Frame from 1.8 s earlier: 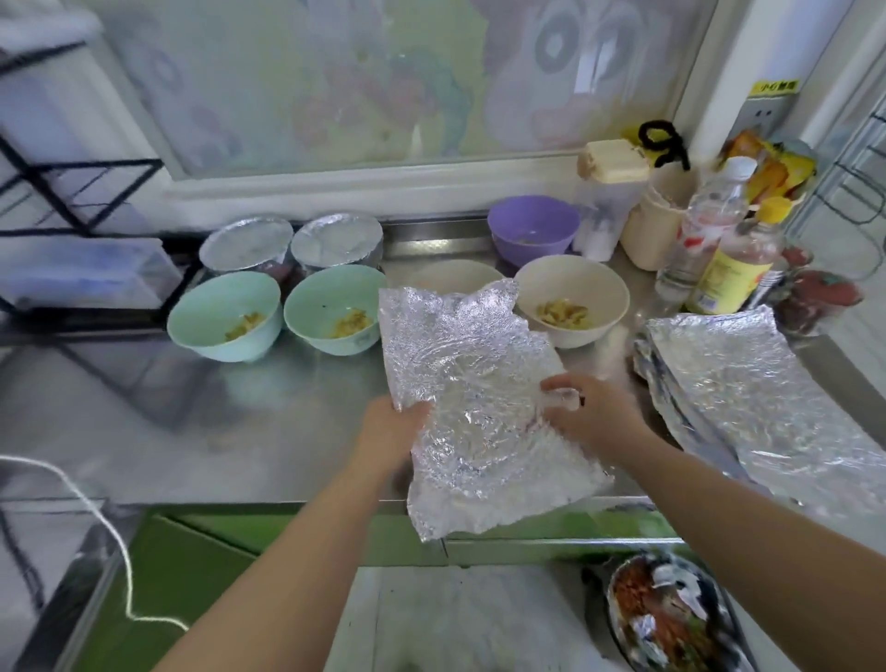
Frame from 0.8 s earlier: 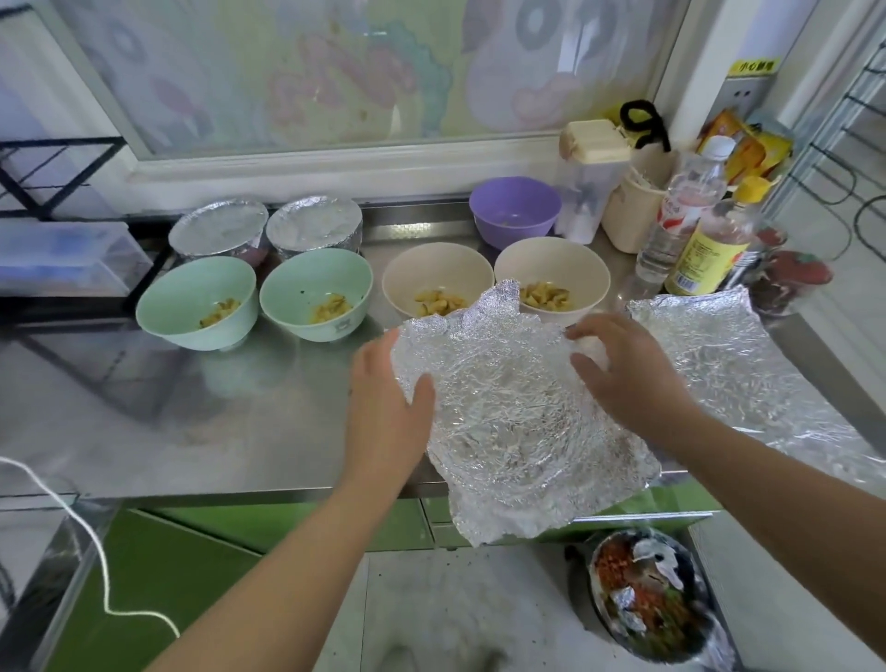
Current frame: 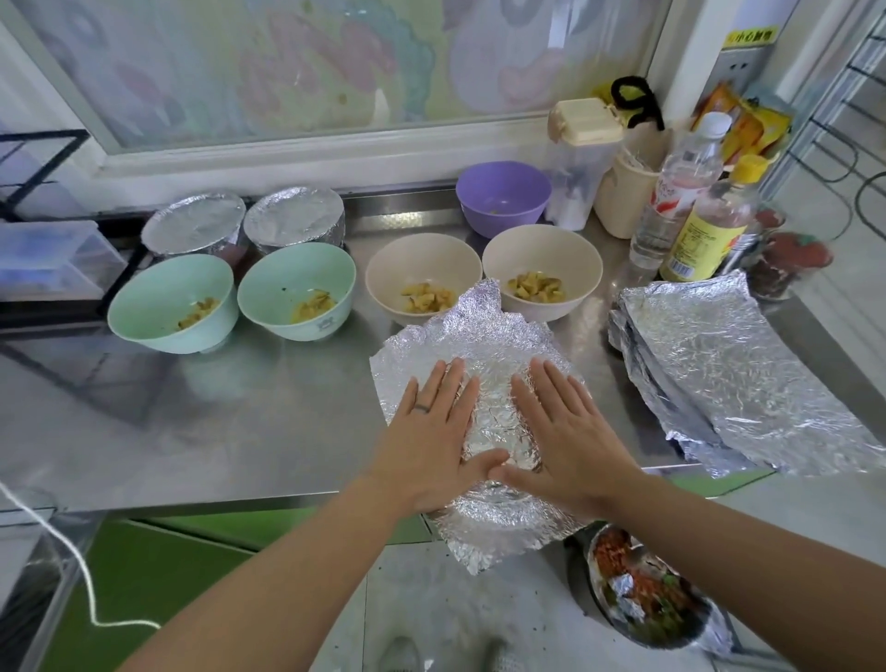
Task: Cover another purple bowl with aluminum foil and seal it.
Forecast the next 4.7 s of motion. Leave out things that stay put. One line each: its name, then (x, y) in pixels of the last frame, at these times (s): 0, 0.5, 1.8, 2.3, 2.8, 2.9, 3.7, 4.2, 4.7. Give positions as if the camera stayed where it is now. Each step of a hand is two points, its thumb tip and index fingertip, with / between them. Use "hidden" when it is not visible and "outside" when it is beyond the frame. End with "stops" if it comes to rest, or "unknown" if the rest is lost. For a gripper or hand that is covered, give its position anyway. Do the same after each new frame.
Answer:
aluminum foil sheet: (491, 423) (492, 432) (494, 421) (495, 438) (499, 439) (500, 441) stops
left hand: (504, 453)/(473, 376) (503, 512)/(475, 379) (481, 404)/(483, 347) (478, 388)/(477, 351) (454, 373)/(453, 342) (449, 376)/(451, 348) (437, 383)/(449, 361) (489, 398)/(474, 361) (485, 400)/(471, 361)
right hand: (490, 470)/(519, 373) (504, 523)/(516, 376) (487, 402)/(481, 361) (489, 394)/(489, 356) (486, 369)/(478, 341) (484, 374)/(473, 353) (487, 361)/(480, 343) (521, 389)/(522, 368) (550, 398)/(528, 379)

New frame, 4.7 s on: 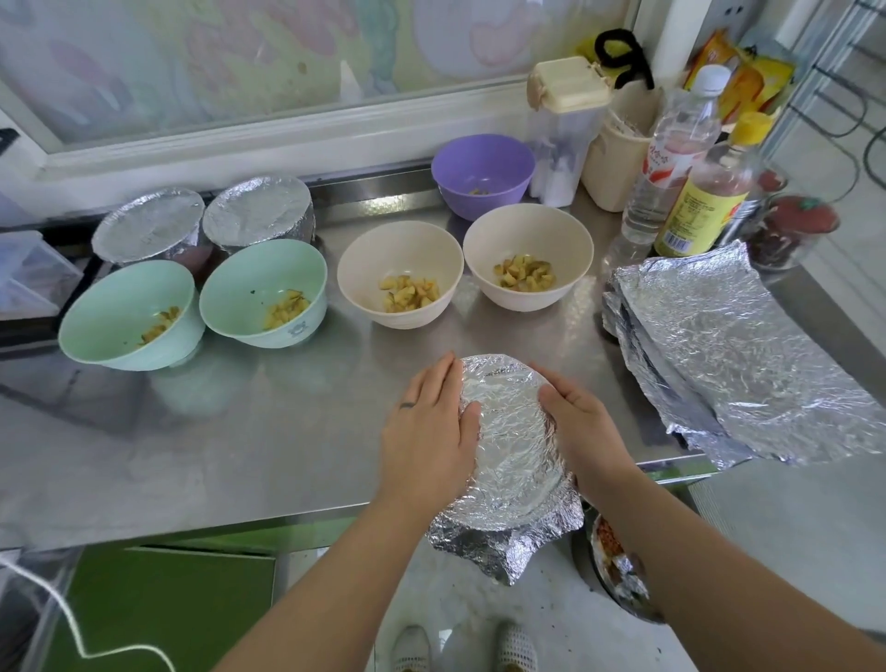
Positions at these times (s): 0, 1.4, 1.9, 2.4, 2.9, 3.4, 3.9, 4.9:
aluminum foil sheet: (498, 449) (495, 430) (483, 437) (484, 434) (483, 414) (483, 412) (490, 409) (482, 408)
purple bowl: (496, 452) (494, 437) (483, 444) (484, 440) (482, 420) (482, 419) (489, 416) (475, 413)
left hand: (473, 404)/(456, 360) (440, 380)/(432, 352) (434, 386)/(437, 361) (426, 386)/(423, 359) (407, 384)/(382, 353) (420, 380)/(413, 355) (432, 357)/(426, 328) (411, 421)/(400, 395)
right hand: (544, 395)/(518, 377) (567, 358)/(530, 373) (548, 413)/(551, 380) (559, 405)/(551, 379) (600, 330)/(574, 316) (566, 394)/(559, 367) (587, 404)/(584, 376) (565, 359)/(585, 340)

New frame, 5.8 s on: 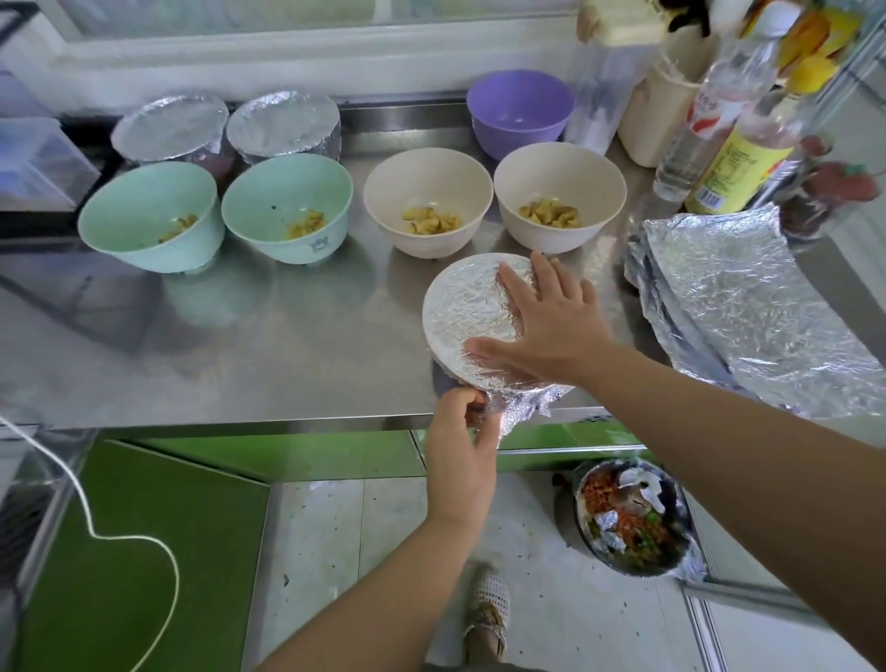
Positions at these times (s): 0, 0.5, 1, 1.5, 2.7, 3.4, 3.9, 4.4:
aluminum foil sheet: (491, 327) (484, 332) (485, 333) (483, 331) (463, 326) stops
purple bowl: (491, 337) (491, 337) (491, 337) (483, 340) (463, 333) stops
left hand: (493, 412)/(487, 408) (449, 397)/(451, 405) (502, 422)/(512, 415) (488, 370)/(500, 362) (392, 329)/(417, 311) (360, 375)/(355, 363) (451, 402)/(419, 377) (473, 405)/(425, 354)
right hand: (467, 342)/(503, 264) (458, 354)/(495, 269) (456, 353)/(495, 269) (453, 354)/(495, 271) (459, 289)/(485, 248) (421, 295)/(437, 240) (399, 343)/(406, 264) (400, 343)/(407, 264)

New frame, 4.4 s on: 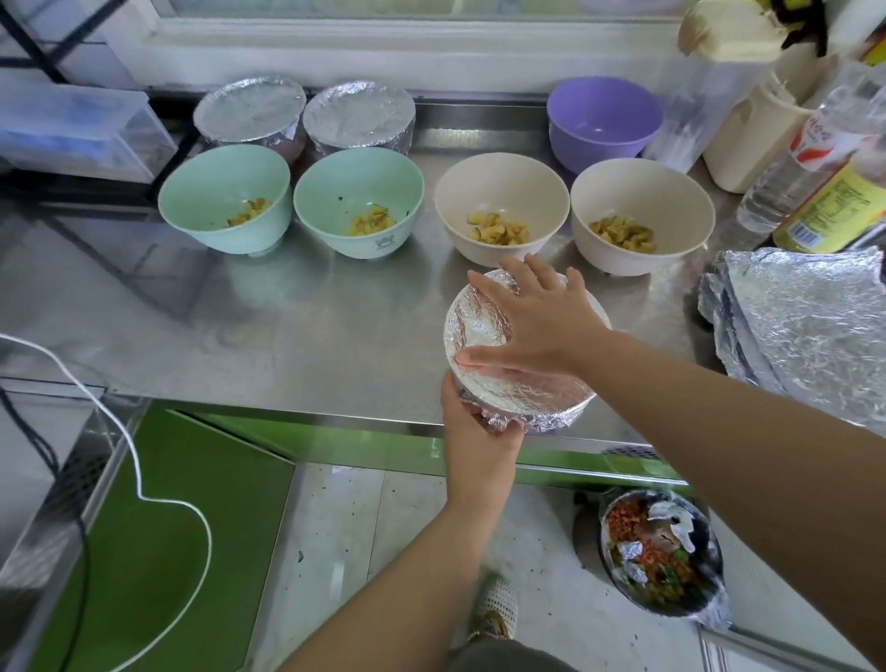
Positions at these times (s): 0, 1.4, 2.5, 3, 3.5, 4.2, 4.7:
left hand: (525, 426)/(480, 367) (490, 447)/(457, 390) (475, 411)/(467, 394) (456, 368)/(446, 352) (446, 374)/(432, 348) (433, 309)/(439, 293) (440, 323)/(457, 307)
right hand: (460, 356)/(472, 272) (459, 356)/(472, 271) (455, 353)/(474, 271) (453, 344)/(477, 273) (454, 323)/(479, 275) (573, 313)/(603, 294) (578, 317)/(588, 301)

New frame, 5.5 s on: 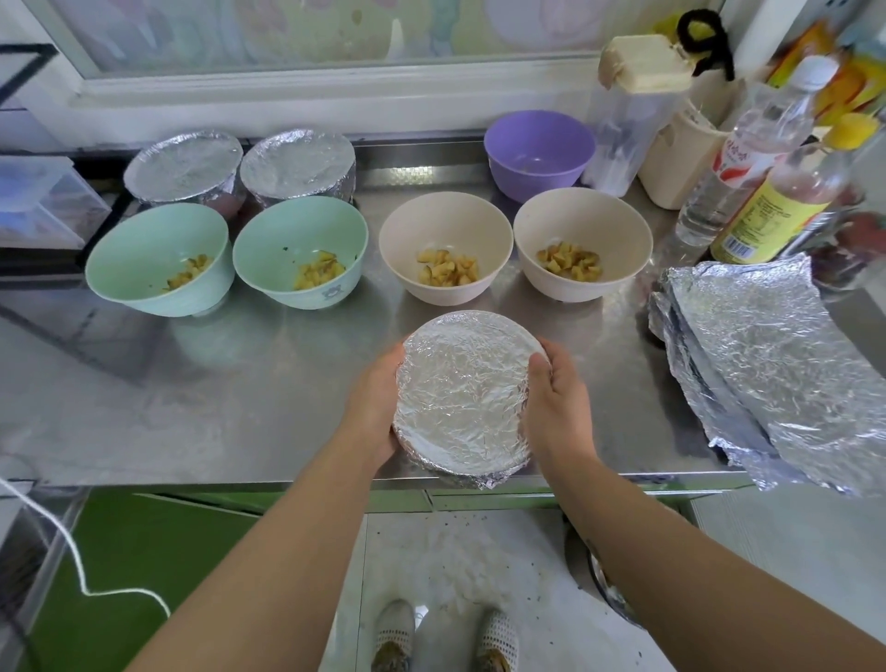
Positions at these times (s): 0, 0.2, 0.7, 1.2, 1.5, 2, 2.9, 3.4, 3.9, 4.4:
left hand: (417, 354)/(441, 357) (415, 354)/(438, 362) (426, 341)/(453, 359) (375, 423)/(381, 396) (384, 407)/(380, 379) (386, 383)/(402, 357) (420, 457)/(400, 427) (440, 471)/(412, 437) (387, 435)/(380, 404) (404, 416)/(384, 387)
right hand: (542, 361)/(524, 348) (540, 362)/(524, 348) (542, 361)/(529, 348) (512, 328)/(528, 303) (502, 327)/(492, 324) (514, 327)/(502, 350) (429, 347)/(451, 296) (411, 389)/(436, 315) (411, 384)/(442, 314) (410, 368)/(445, 314)

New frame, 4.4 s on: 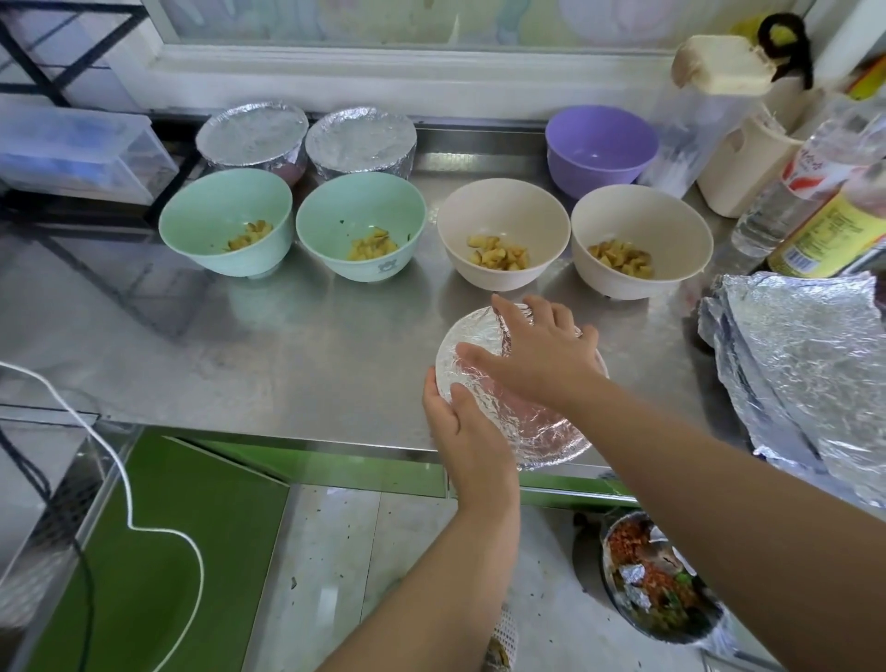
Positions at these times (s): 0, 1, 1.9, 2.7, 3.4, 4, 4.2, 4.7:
aluminum foil sheet: (519, 385) (514, 386) (516, 378) (522, 375) (522, 371) (522, 361) (522, 356) (515, 358)
purple bowl: (519, 394) (513, 394) (516, 386) (522, 384) (521, 381) (522, 373) stops
left hand: (453, 388)/(434, 359) (463, 312)/(487, 305) (445, 352)/(449, 334) (435, 359)/(459, 335) (445, 378)/(437, 353) (485, 433)/(489, 393) (523, 439)/(484, 378) (535, 471)/(504, 446)
right hand: (460, 344)/(495, 296) (590, 344)/(569, 326) (586, 339)/(556, 323) (601, 366)/(567, 347) (590, 354)/(568, 359) (597, 367)/(574, 361) (598, 373)/(575, 365) (467, 371)/(504, 272)

